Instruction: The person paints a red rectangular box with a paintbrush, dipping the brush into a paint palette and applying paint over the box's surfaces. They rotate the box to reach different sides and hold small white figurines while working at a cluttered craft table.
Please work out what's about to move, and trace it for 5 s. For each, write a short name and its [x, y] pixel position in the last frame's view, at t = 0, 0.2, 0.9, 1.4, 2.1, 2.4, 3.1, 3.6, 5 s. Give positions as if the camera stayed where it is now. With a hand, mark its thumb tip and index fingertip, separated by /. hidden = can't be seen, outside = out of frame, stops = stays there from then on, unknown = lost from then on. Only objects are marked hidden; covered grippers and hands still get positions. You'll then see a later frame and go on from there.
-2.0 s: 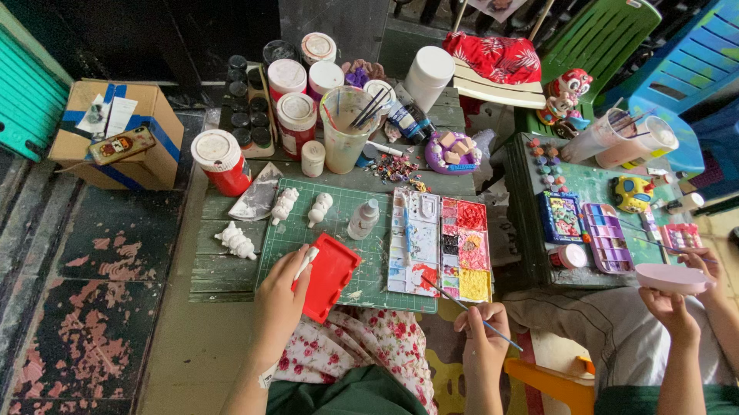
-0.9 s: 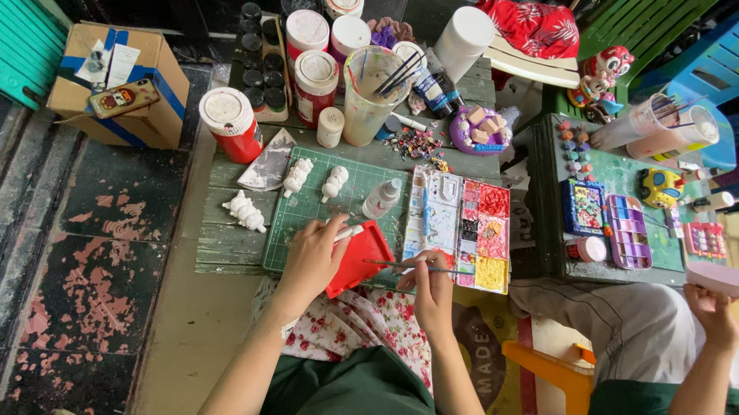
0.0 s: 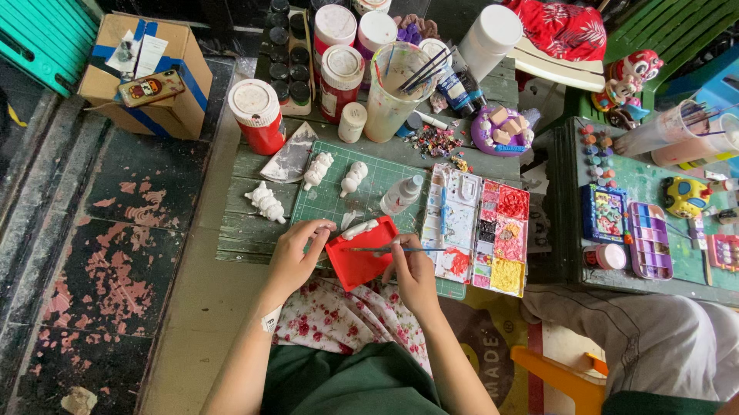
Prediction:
blue-handled paintbrush: [398, 250] [418, 243] [414, 245] [402, 254] [395, 260] [411, 245] [404, 255] [396, 255] [400, 274]
right hand: [395, 247]/[390, 245] [413, 240]/[408, 240] [412, 241]/[406, 240] [395, 252]/[392, 252] [395, 260]/[391, 257] [411, 243]/[405, 244] [400, 255]/[393, 254] [392, 255]/[386, 255] [397, 268]/[396, 265]

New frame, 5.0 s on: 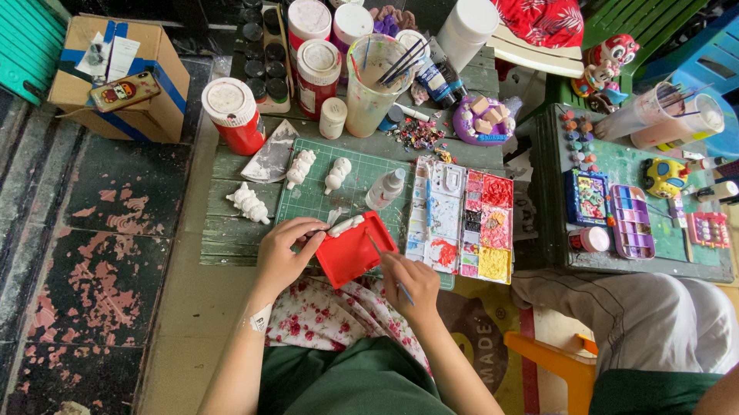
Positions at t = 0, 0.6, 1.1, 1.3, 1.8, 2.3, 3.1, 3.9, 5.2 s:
red rectangular box with attached white figurine: [354, 248] [354, 249] [355, 248] [355, 249] [356, 248] [359, 248] [360, 248] [365, 234] [329, 236]
blue-handled paintbrush: [390, 269] [411, 263] [422, 247] [432, 254] [448, 266] [442, 250] [453, 261] [425, 272] [447, 251]
left hand: [322, 234]/[324, 224] [322, 234]/[325, 224] [321, 234]/[324, 224] [323, 233]/[326, 223] [325, 232]/[327, 223] [326, 234]/[329, 225] [354, 229]/[350, 221] [348, 241]/[351, 225] [322, 218]/[312, 218]
right hand: [387, 263]/[386, 260] [406, 256]/[402, 252] [416, 243]/[410, 239] [426, 248]/[419, 247] [447, 257]/[436, 258] [440, 242]/[431, 249] [450, 256]/[439, 258] [422, 264]/[412, 268] [459, 244]/[445, 248]

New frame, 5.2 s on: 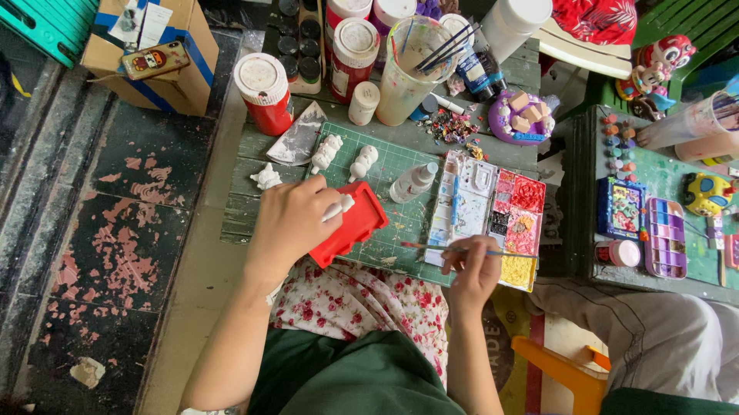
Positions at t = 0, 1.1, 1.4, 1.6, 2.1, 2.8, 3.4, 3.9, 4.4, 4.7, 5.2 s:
red rectangular box with attached white figurine: [348, 224] [302, 223] [322, 223] [330, 226] [328, 226] [327, 228] [331, 227] [341, 234] [347, 237] [350, 235] [364, 241]
blue-handled paintbrush: [465, 250] [491, 58] [550, 249] [508, 277] [547, 246] [544, 227] [503, 281] [498, 281] [497, 292] [503, 289] [420, 267]
left hand: [342, 205]/[332, 204] [282, 213]/[268, 206] [304, 207]/[290, 205] [312, 211]/[301, 206] [311, 211]/[300, 205] [310, 214]/[300, 207] [314, 214]/[301, 208] [326, 220]/[313, 215] [334, 225]/[321, 216] [337, 225]/[324, 216] [352, 229]/[344, 219]
right hand: [479, 244]/[464, 246] [484, 58]/[488, 61] [568, 245]/[553, 245] [522, 276]/[510, 274] [558, 247]/[548, 244] [552, 226]/[544, 222] [506, 280]/[495, 276] [507, 284]/[497, 281] [508, 289]/[498, 285] [516, 291]/[505, 288] [411, 265]/[410, 267]

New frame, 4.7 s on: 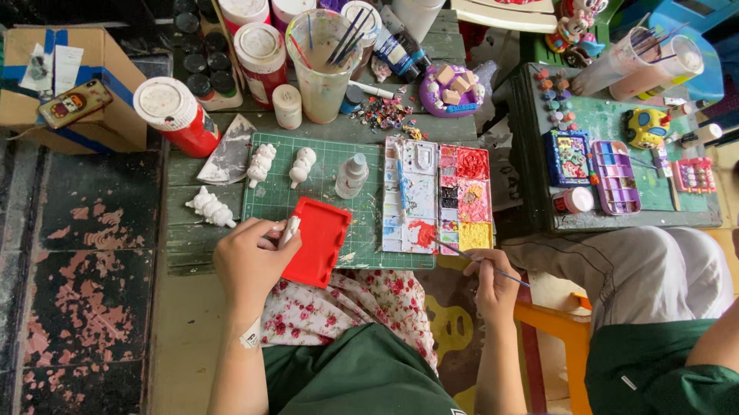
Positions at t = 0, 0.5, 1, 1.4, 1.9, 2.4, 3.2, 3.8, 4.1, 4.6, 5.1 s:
red rectangular box with attached white figurine: [313, 242] [328, 245] [331, 244] [335, 243] [331, 246] [328, 245] [331, 245] [331, 245] [328, 243] [330, 244] [314, 233]
blue-handled paintbrush: [477, 261] [391, 258] [377, 258] [384, 251] [403, 234] [363, 296] [386, 266] [413, 260] [447, 245] [446, 253] [433, 260]
left hand: [297, 235]/[282, 228] [313, 236]/[304, 228] [316, 234]/[305, 229] [317, 234]/[307, 230] [315, 233]/[305, 231] [311, 230]/[301, 230] [316, 235]/[307, 232] [313, 235]/[304, 232] [307, 232]/[297, 227] [302, 233]/[296, 233] [313, 236]/[318, 220]
right hand: [489, 260]/[478, 259] [381, 258]/[381, 260] [365, 258]/[368, 257] [372, 254]/[375, 252] [395, 232]/[393, 234] [357, 291]/[362, 287] [376, 263]/[375, 259] [405, 254]/[398, 252] [457, 243]/[448, 244] [458, 251]/[448, 250] [429, 256]/[426, 257]

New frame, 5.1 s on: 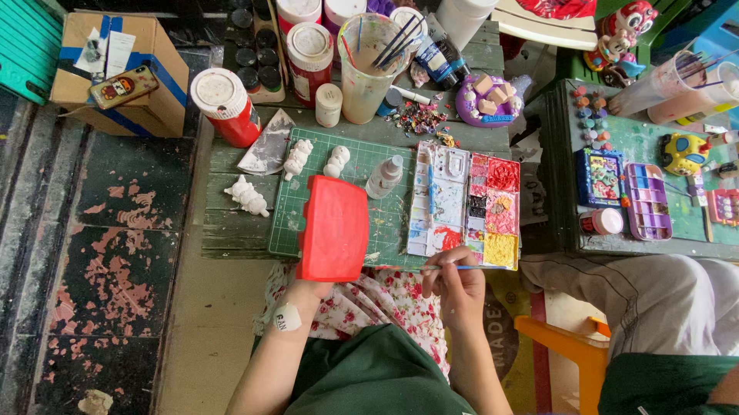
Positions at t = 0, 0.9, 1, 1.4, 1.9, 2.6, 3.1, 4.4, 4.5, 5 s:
blue-handled paintbrush: [453, 267] [385, 309] [396, 286] [388, 281] [417, 263] [400, 246] [415, 251] [487, 270] [496, 271] [380, 265]
left hand: [334, 232]/[339, 217] [323, 222]/[336, 207] [346, 235]/[350, 215] [346, 231]/[351, 211] [354, 234]/[356, 214] [356, 244]/[354, 223] [354, 238]/[354, 219] [337, 230]/[342, 220] [333, 228]/[339, 219] [351, 252]/[352, 231]
right hand: [448, 262]/[445, 264] [380, 303]/[380, 302] [389, 280]/[386, 278] [381, 274]/[377, 270] [409, 259]/[400, 259] [409, 239]/[395, 242] [411, 247]/[398, 251] [483, 257]/[477, 256] [492, 257]/[482, 255] [394, 258]/[388, 262]

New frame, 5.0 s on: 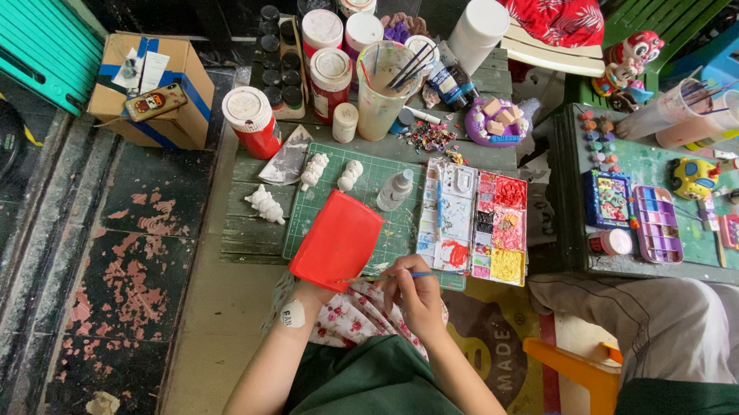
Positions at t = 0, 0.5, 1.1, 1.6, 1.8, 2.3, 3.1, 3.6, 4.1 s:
red rectangular box with attached white figurine: [337, 241] [339, 242] [340, 241] [341, 240] [343, 242] [342, 241] [352, 244] stops
blue-handled paintbrush: [388, 277] [423, 257] [413, 262] [439, 231] [418, 254] [446, 232] [414, 251] [412, 293] [414, 285]
left hand: [360, 264]/[361, 243] [360, 256]/[359, 235] [364, 259]/[365, 242] [350, 237]/[360, 225] [368, 259]/[367, 238] [347, 235]/[358, 224] [363, 248]/[370, 233] stops
right hand: [403, 271]/[396, 274] [419, 251]/[411, 258] [409, 255]/[401, 262] [432, 226]/[420, 233] [418, 242]/[409, 251] [443, 228]/[430, 235] [417, 240]/[407, 247] [403, 284]/[398, 284] [410, 278]/[400, 279]

